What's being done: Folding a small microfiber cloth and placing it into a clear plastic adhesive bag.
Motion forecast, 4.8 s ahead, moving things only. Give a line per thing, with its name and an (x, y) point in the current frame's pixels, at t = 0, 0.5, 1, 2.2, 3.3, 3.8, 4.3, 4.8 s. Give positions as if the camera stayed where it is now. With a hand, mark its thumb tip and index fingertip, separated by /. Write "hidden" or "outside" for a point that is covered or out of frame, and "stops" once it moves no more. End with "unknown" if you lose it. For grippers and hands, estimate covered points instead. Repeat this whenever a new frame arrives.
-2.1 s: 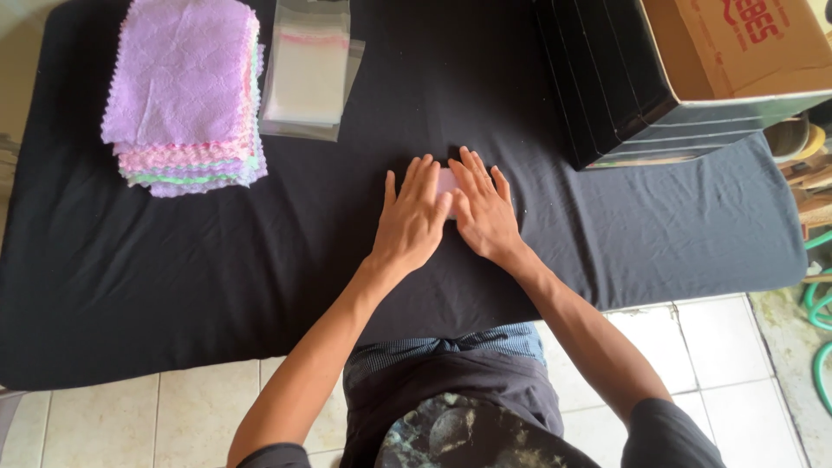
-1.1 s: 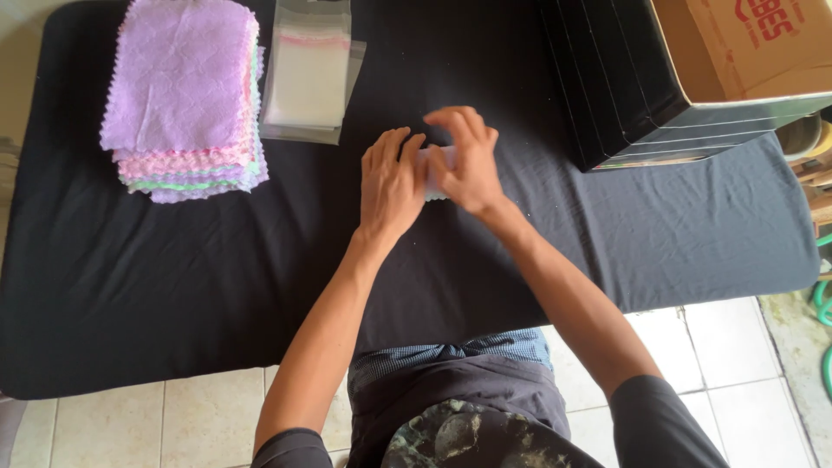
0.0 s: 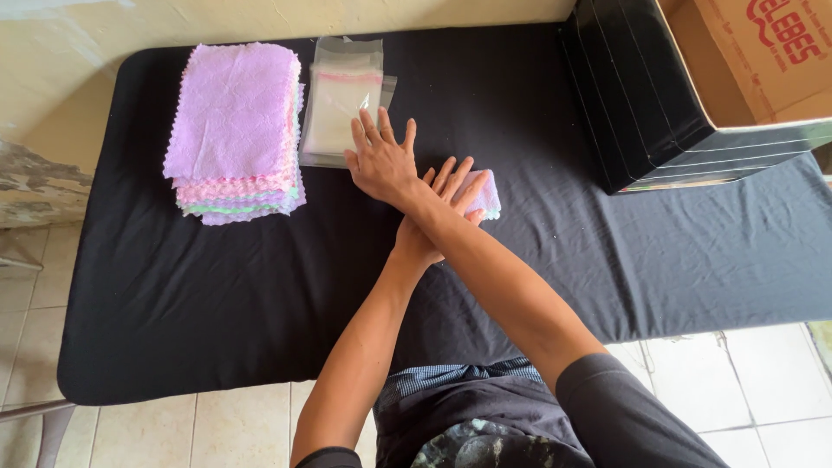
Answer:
clear plastic adhesive bag: (343, 101) (360, 84) (460, 127) (433, 154) (423, 167) (418, 163) (414, 166) (402, 171)
left hand: (478, 213)/(485, 180) (473, 200)/(466, 159) (397, 149)/(423, 139) (429, 152)/(449, 139) (410, 152)/(412, 123) (411, 149)/(397, 122) (395, 146)/(394, 122) (365, 143)/(384, 123)
right hand: (347, 151)/(355, 122) (407, 137)/(395, 93) (493, 119)/(491, 122) (467, 169)/(474, 127) (449, 187)/(445, 186) (464, 177)/(463, 156) (438, 190)/(438, 182) (443, 198)/(416, 182)

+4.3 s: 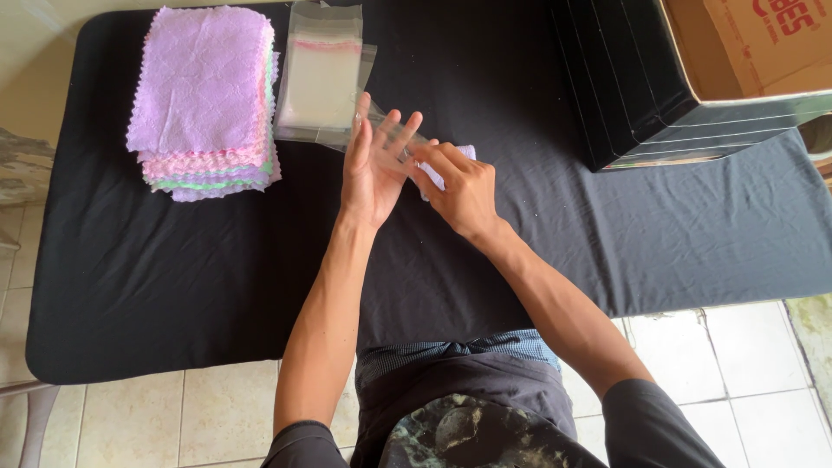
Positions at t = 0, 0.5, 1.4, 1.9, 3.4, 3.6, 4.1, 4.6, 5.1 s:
small folded lilac microfiber cloth: (447, 170) (447, 170) (447, 170) (447, 170) (447, 177) (459, 161) (416, 180) (420, 165) (420, 165)
clear plastic adhesive bag: (385, 139) (373, 144) (362, 151) (361, 148) (352, 151) (349, 150) (359, 149) (384, 118) (395, 98)
left hand: (363, 117)/(367, 92) (333, 114)/(356, 93) (318, 116)/(352, 90) (318, 115)/(346, 87) (306, 117)/(332, 89) (302, 114)/(328, 86) (317, 119)/(340, 79) (356, 129)/(379, 91) (412, 142)/(391, 95)
right hand: (412, 164)/(411, 156) (418, 173)/(388, 155) (421, 194)/(378, 170) (412, 201)/(390, 140) (454, 177)/(457, 175) (464, 159)/(465, 152) (421, 182)/(417, 145) (421, 162)/(424, 150) (430, 147)/(428, 147)

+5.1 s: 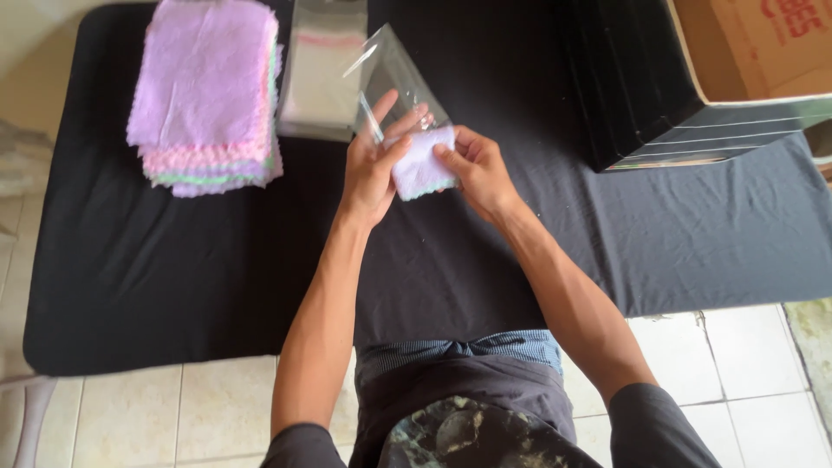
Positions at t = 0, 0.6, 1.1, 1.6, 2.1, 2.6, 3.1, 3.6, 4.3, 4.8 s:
small folded lilac microfiber cloth: (424, 162) (423, 164) (417, 159) (428, 155) (407, 140) (404, 157) (394, 153) (385, 147) (395, 143) (389, 139)
clear plastic adhesive bag: (399, 95) (402, 99) (398, 98) (401, 109) (386, 112) (380, 136) (380, 135) (373, 134) (385, 129) (381, 130)
left hand: (415, 139)/(395, 92) (425, 153)/(401, 97) (416, 147)/(390, 96) (421, 145)/(401, 100) (380, 123)/(369, 98) (342, 113)/(391, 102) (343, 115)/(395, 100) (333, 117)/(381, 97) (362, 122)/(387, 95) (354, 118)/(378, 92)
right hand: (434, 145)/(431, 145) (433, 142)/(435, 147) (429, 149)/(429, 142) (446, 136)/(461, 126) (426, 163)/(406, 153) (426, 176)/(410, 164) (409, 182)/(398, 166) (393, 206)/(380, 147) stops

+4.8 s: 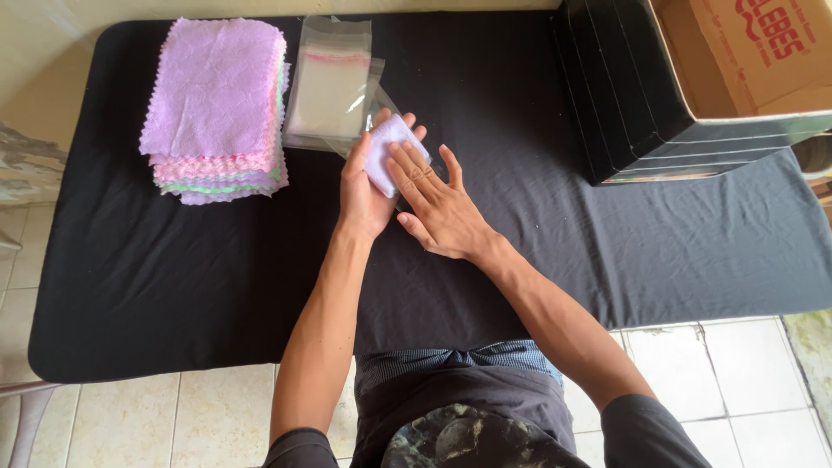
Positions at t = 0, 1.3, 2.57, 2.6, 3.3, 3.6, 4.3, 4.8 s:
small folded lilac microfiber cloth: (394, 153) (401, 149) (399, 144) (399, 144) (387, 145) (369, 138) (393, 126) (442, 141)
clear plastic adhesive bag: (386, 144) (401, 148) (407, 156) (407, 156) (399, 160) (389, 153) (415, 106) (454, 110)
left hand: (360, 133)/(384, 109) (374, 134)/(405, 125) (413, 151)/(427, 130) (412, 151)/(427, 131) (364, 139)/(404, 122) (352, 133)/(366, 125) (381, 131)/(380, 127) (428, 152)/(421, 154)
right hand: (397, 219)/(387, 162) (405, 211)/(394, 153) (402, 212)/(389, 154) (402, 212)/(390, 154) (398, 219)/(384, 163) (420, 207)/(400, 180) (444, 169)/(435, 126) (460, 142)/(458, 128)

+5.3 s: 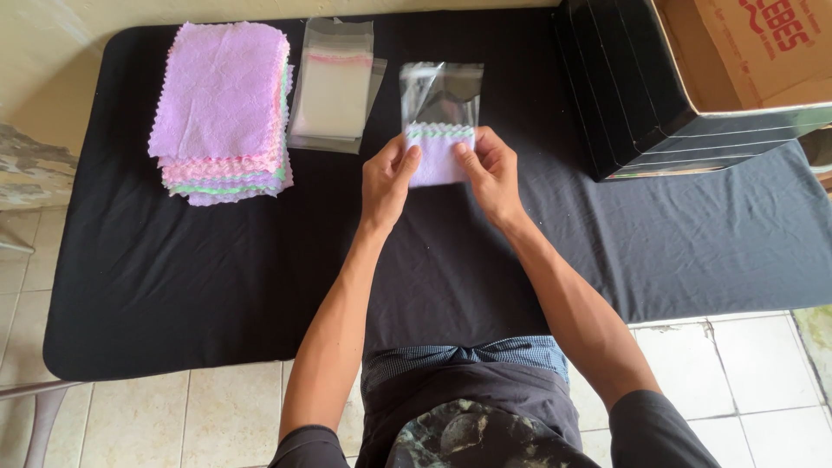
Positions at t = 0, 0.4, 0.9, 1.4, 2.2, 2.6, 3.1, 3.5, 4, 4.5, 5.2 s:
small folded lilac microfiber cloth: (439, 155) (435, 166) (434, 176) (435, 178) (438, 170) (442, 126) (444, 168) (422, 163) (420, 161) (432, 182) (427, 185)
clear plastic adhesive bag: (441, 125) (436, 137) (436, 147) (437, 158) (437, 165) (442, 123) (444, 165) (422, 161) (420, 160) (432, 181) (427, 184)
left hand: (421, 146)/(422, 135) (410, 145)/(417, 162) (411, 151)/(420, 140) (414, 149)/(422, 132) (404, 166)/(416, 147) (419, 150)/(425, 142) (446, 177)/(428, 129) (431, 159)/(427, 159) (429, 153)/(424, 148) (425, 156)/(418, 165) (418, 154)/(414, 152)
right hand: (460, 141)/(459, 147) (462, 140)/(453, 153) (459, 143)/(454, 146) (458, 144)/(455, 140) (463, 165)/(455, 143) (472, 139)/(465, 133) (460, 146)/(454, 147) (439, 160)/(434, 149) (431, 169)/(432, 147) (441, 179)/(433, 156) (442, 184)/(426, 181)

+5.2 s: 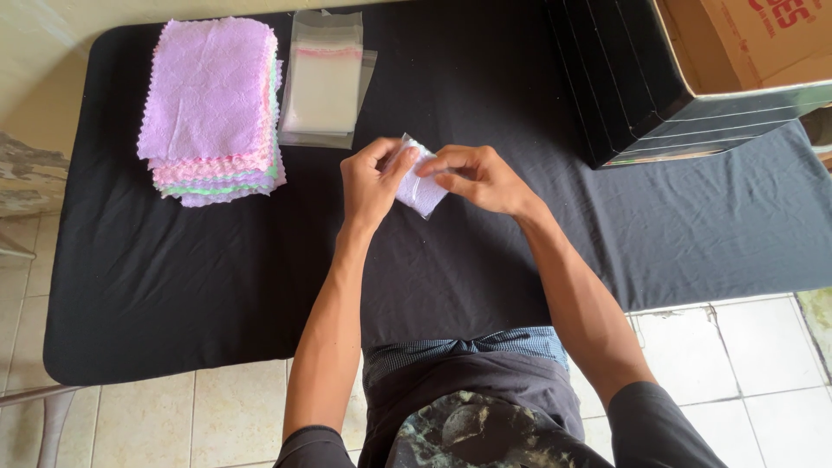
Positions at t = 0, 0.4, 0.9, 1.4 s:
small folded lilac microfiber cloth: (421, 178) (482, 43) hidden hidden
clear plastic adhesive bag: (421, 177) (482, 43) hidden hidden
left hand: (411, 147)/(407, 144) (382, 139)/(388, 129) (407, 156)/(405, 142) (408, 159)/(406, 147)
right hand: (436, 177)/(420, 174) (483, 127)/(495, 59) unknown

